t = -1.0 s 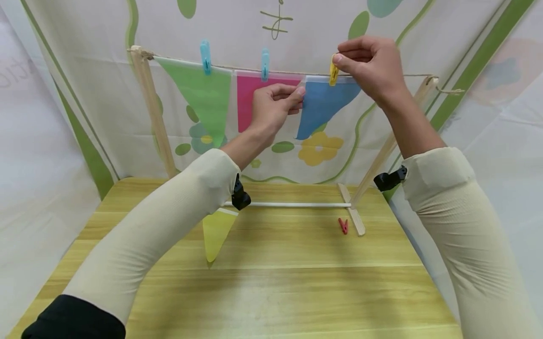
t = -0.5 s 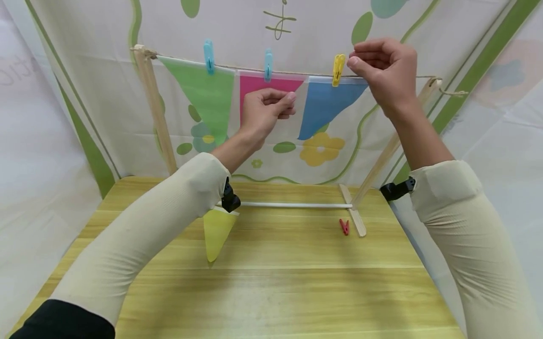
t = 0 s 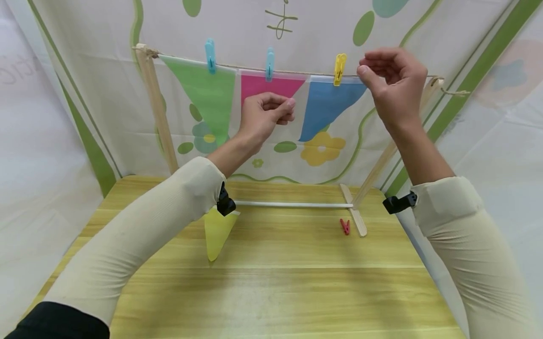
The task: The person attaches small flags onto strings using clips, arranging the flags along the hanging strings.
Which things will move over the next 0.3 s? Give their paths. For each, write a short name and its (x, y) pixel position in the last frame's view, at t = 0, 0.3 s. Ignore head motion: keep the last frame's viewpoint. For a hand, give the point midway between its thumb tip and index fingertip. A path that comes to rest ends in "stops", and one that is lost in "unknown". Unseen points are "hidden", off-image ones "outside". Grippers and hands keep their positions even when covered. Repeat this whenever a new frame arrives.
right hand: (365, 59) (362, 74)

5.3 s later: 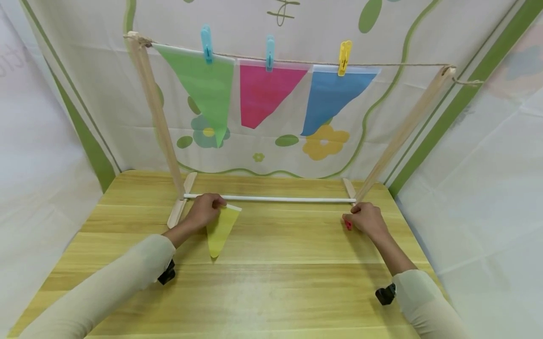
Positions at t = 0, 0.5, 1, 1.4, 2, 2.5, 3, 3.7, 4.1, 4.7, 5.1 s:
yellow triangular flag: (221, 226) (221, 229) (225, 230) (220, 227) (237, 218) (239, 218) (248, 207) (253, 197) (256, 195) (263, 188) (269, 183)
red clothespin: (348, 224) (348, 224) (348, 223) (346, 223) (346, 222) (347, 222) (347, 222) (347, 214) (352, 207) (354, 199) (356, 194)
left hand: (219, 208) (220, 208) (219, 209) (216, 206) (223, 202) (231, 199) (236, 195) (239, 185) (241, 180) (247, 174) (251, 170)
right hand: (349, 217) (345, 217) (343, 216) (343, 220) (342, 220) (341, 221) (341, 220) (344, 210) (348, 203) (350, 193) (351, 188)

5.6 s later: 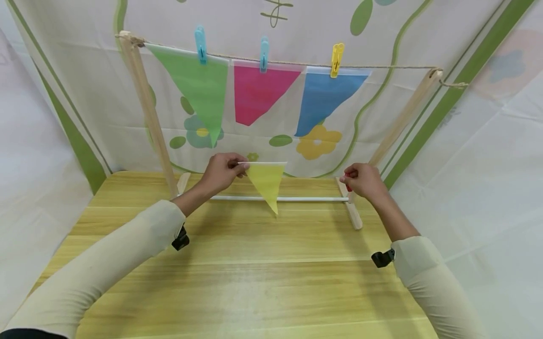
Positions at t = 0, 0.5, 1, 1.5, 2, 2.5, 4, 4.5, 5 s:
yellow triangular flag: (267, 182) (273, 177) (277, 176) (281, 173) (283, 170) (287, 169) (301, 161) (307, 157) (310, 153)
red clothespin: (348, 183) (347, 173) (347, 167) (349, 163) (348, 163) (349, 158) (358, 138) (360, 132) (361, 127)
left hand: (248, 164) (253, 161) (257, 158) (261, 156) (264, 155) (267, 151) (283, 140) (288, 134) (292, 130)
right hand: (344, 176) (342, 167) (341, 162) (343, 157) (343, 157) (344, 151) (353, 131) (356, 122) (357, 116)

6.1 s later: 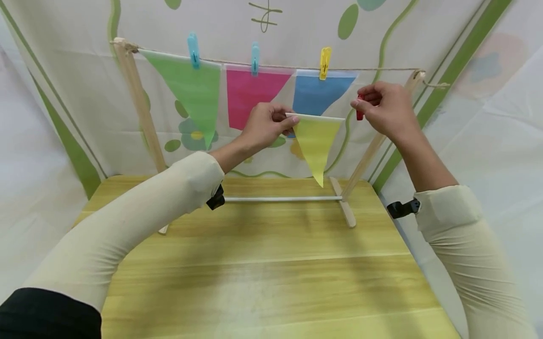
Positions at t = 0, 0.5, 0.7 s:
yellow triangular flag: (316, 141) (324, 134) (324, 131)
red clothespin: (360, 109) (365, 95) (367, 89)
left hand: (300, 119) (307, 109) (309, 107)
right hand: (357, 97) (362, 82) (365, 76)

